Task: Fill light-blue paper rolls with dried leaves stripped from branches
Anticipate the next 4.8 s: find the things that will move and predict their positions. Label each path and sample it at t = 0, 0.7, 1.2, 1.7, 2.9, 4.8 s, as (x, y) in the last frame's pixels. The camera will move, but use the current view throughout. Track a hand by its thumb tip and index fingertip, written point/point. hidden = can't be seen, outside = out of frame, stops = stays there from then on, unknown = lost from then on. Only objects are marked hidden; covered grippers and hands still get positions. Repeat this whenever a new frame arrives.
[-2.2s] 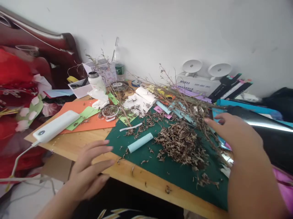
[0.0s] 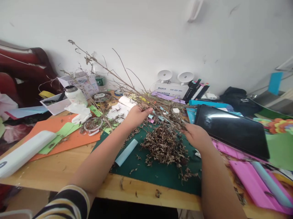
leafy dried branch: (151, 103) (180, 93) (178, 74) (218, 67) (162, 83) (173, 102)
left hand: (154, 109)/(149, 115) (128, 91)/(129, 96) (177, 143)/(177, 127) unknown
right hand: (183, 129)/(186, 135) (193, 126)/(194, 130) (176, 115)/(174, 114) (200, 105)/(185, 106) (149, 174)/(150, 180) (180, 175)/(178, 175)

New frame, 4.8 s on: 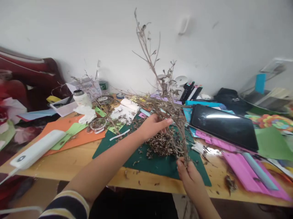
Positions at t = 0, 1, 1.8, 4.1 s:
leafy dried branch: (168, 100) (171, 104) (168, 108) (174, 103)
left hand: (173, 122)/(169, 125) (139, 104)/(134, 110) (151, 122)/(151, 115) unknown
right hand: (177, 163)/(175, 164) (187, 167)/(184, 171) (184, 162)/(180, 162) (153, 105)/(154, 106)

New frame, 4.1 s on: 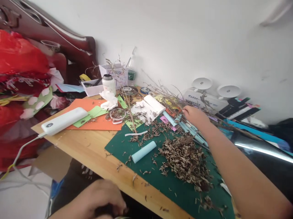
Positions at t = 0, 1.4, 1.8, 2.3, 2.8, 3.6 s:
leafy dried branch: (208, 116) (209, 119) (209, 119) (209, 119) (203, 111) (190, 130)
pile of dried leaves: (185, 159) (185, 159) (185, 159) (185, 159) (185, 159) (188, 151)
small dried sprig: hidden hidden (158, 112) (147, 113) (109, 109) hidden
right hand: (183, 111)/(182, 112) (175, 119)/(177, 120) (181, 129)/(178, 128) (186, 133)/(179, 132) (202, 108)/(193, 109) (180, 180)/(191, 155)

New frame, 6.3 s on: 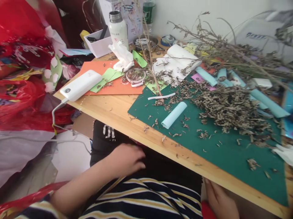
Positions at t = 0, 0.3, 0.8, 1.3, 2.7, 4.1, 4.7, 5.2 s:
light-blue paper roll: (174, 115) (174, 115) (174, 115) (174, 108) (191, 113) (189, 123) (192, 122) (194, 123)
left hand: (146, 164)/(145, 159) (179, 209)/(190, 193) (170, 172)/(194, 159) (176, 129)/(185, 110) (209, 90)/(204, 77) (212, 131)/(199, 126) (216, 146)/(203, 126) (206, 135)/(201, 126)
right hand: (208, 188)/(200, 177) (200, 186)/(192, 171) (201, 170)/(195, 161) (212, 171)/(206, 172) (209, 114)/(207, 107) (216, 125)/(211, 129) (214, 118)/(202, 123) (203, 120)/(196, 122)

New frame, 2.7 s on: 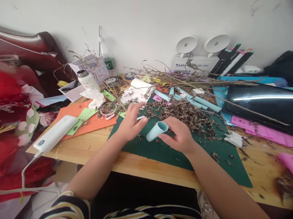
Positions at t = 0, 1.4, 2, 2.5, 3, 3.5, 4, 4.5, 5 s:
light-blue paper roll: (157, 131) (154, 139) (153, 139) (157, 138) (157, 139) (152, 138) (155, 140) (150, 141) (152, 142)
clump of dried leaves: hidden hidden hidden hidden hidden hidden (187, 119) (158, 127) (152, 141)
left hand: (148, 119)/(149, 107) (161, 148)/(156, 144) (164, 160)/(159, 143) (163, 150)/(159, 144) (164, 151)/(156, 143) (157, 144)/(156, 144) (154, 136)/(153, 141) (138, 126)/(159, 132) (150, 128)/(158, 130)
right hand: (156, 134)/(155, 129) (171, 138)/(170, 142) (156, 138)/(154, 143) (151, 142)/(149, 144) (156, 147)/(155, 143) (171, 127)/(172, 124) (181, 117)/(183, 111) (162, 121)/(167, 117) (158, 144)/(149, 138)

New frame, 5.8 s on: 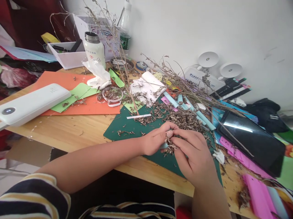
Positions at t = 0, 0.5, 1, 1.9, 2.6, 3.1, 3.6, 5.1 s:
left hand: (175, 131)/(178, 134) (172, 129)/(178, 133) (169, 127)/(179, 132) (169, 130)/(180, 133) (166, 128)/(181, 130) (168, 130)/(181, 129) (166, 128)/(182, 135) (162, 130)/(180, 128)
right hand: (178, 146)/(168, 142) (174, 144)/(170, 138) (172, 149)/(167, 144) (173, 145)/(168, 145) (173, 147)/(173, 136) (171, 152)/(168, 146) (190, 142)/(185, 134) (164, 143)/(163, 145)

